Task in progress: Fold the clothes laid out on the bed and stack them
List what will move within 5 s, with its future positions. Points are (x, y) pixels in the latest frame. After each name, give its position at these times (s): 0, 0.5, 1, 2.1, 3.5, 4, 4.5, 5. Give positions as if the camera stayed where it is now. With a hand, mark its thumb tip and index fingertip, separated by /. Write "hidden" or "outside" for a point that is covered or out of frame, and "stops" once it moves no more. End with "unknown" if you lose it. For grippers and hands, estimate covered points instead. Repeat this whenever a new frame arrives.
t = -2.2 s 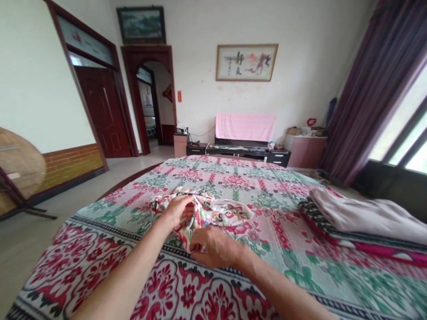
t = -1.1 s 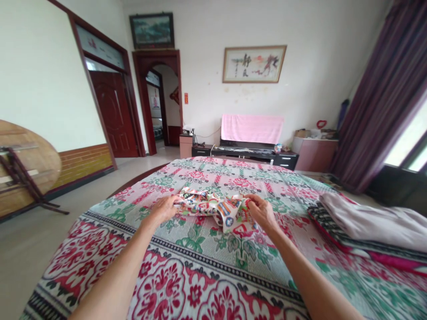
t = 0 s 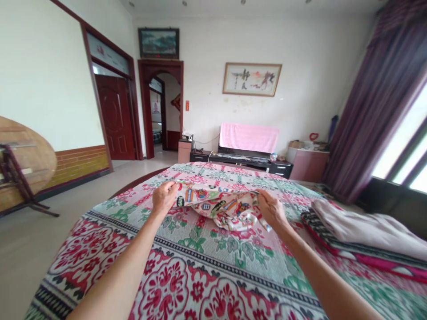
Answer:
white shirt with colorful badge print: (219, 205) (230, 193) (233, 170) (239, 144) (226, 200) (225, 205) stops
left hand: (178, 185)/(178, 186) (186, 156)/(187, 156) (185, 114)/(185, 114) (196, 115)/(196, 113) (174, 197)/(173, 195) (174, 198)/(175, 199) (173, 194)/(174, 200) (180, 202)/(180, 204)
right hand: (260, 195)/(253, 192) (282, 190)/(273, 184) (317, 143)/(309, 144) (312, 95)/(297, 96) (264, 247)/(257, 249) (272, 261)/(266, 264) (245, 270)/(240, 256) (247, 266)/(244, 274)

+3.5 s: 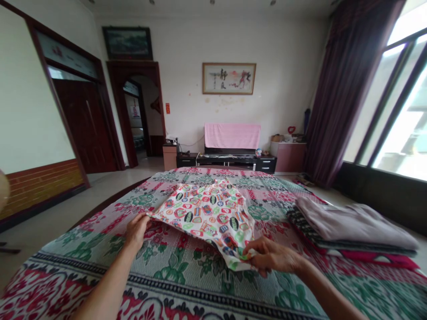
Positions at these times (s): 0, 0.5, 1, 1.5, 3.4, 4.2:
left hand: (150, 216)/(151, 213) (151, 217)/(152, 217) (148, 214)/(151, 220) (158, 220)/(159, 222) (172, 203)/(170, 201) (174, 205)/(178, 203)
right hand: (251, 263)/(245, 266) (260, 279)/(255, 281) (233, 296)/(227, 278) (234, 293)/(231, 303) (223, 221)/(218, 223) (223, 221)/(218, 222)

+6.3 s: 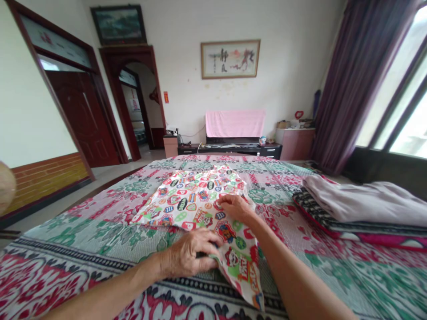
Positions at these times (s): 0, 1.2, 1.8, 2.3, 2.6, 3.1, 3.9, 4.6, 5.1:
white shirt with colorful badge print: (199, 201) (193, 197) (191, 194) (192, 195) (193, 195) (192, 195) (196, 199) stops
right hand: (224, 205)/(218, 206) (223, 236)/(208, 210) (210, 222)/(203, 213) (219, 202)/(221, 207) (221, 203)/(218, 208) (224, 203)/(218, 206) (236, 196)/(229, 201) (239, 204)/(233, 204) (229, 227)/(220, 225)

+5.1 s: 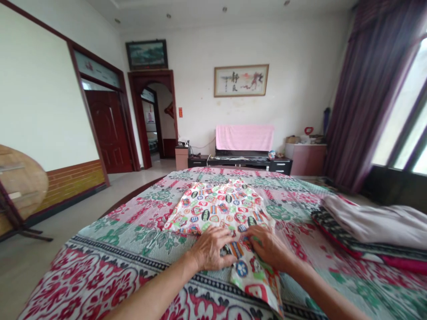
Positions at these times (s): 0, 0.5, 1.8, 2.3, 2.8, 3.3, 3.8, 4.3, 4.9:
white shirt with colorful badge print: (219, 211) (222, 214) (223, 212) (222, 212) (224, 211) (222, 214) (224, 223) (222, 211) (220, 206)
left hand: (238, 262)/(238, 241) (185, 235)/(190, 232) (168, 227)/(175, 226) (169, 226)/(175, 226) (169, 226)/(175, 225) (167, 222)/(172, 220) (170, 227)/(173, 227) (178, 207)/(178, 203) (174, 215)/(173, 205)
right hand: (253, 240)/(244, 238) (259, 243)/(252, 243) (275, 262)/(265, 256) (276, 274)/(264, 264) (272, 271)/(262, 278) (282, 268)/(271, 272) (276, 269)/(275, 272) (254, 208)/(252, 211) (264, 215)/(264, 213)

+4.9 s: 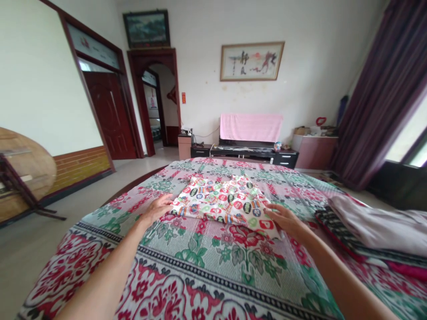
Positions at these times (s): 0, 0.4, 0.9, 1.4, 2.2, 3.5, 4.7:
white shirt with colorful badge print: (220, 200) (221, 201) (222, 203) (223, 210) (225, 211) (217, 210) (221, 209)
left hand: (174, 206)/(173, 196) (172, 208)/(173, 200) (168, 207)/(172, 199) (167, 211)/(173, 205) (182, 208)/(186, 205) (232, 207)/(230, 209) (272, 245)/(276, 248)
right hand: (265, 211)/(265, 209) (270, 235)/(262, 216) (277, 234)/(269, 224) (279, 246)/(269, 237) (276, 221)/(271, 219) (284, 255)/(268, 223) (285, 245)/(291, 252)

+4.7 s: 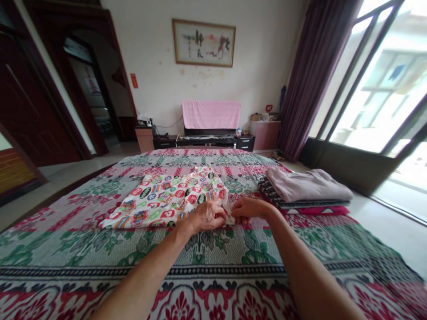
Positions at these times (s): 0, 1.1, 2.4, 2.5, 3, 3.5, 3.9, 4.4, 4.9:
left hand: (222, 221)/(226, 222) (211, 206)/(214, 209) (115, 213)/(116, 215) (117, 214)/(118, 216) (115, 207)/(116, 209) (114, 212)/(117, 211) (109, 216)/(113, 217) (137, 208)/(139, 207) (136, 207)/(137, 210)
right hand: (232, 218)/(237, 222) (224, 204)/(221, 199) (204, 218)/(202, 221) (204, 218)/(202, 221) (205, 217)/(208, 223) (207, 217)/(208, 224) (207, 219)/(209, 226) (212, 206)/(207, 206) (218, 208)/(211, 209)

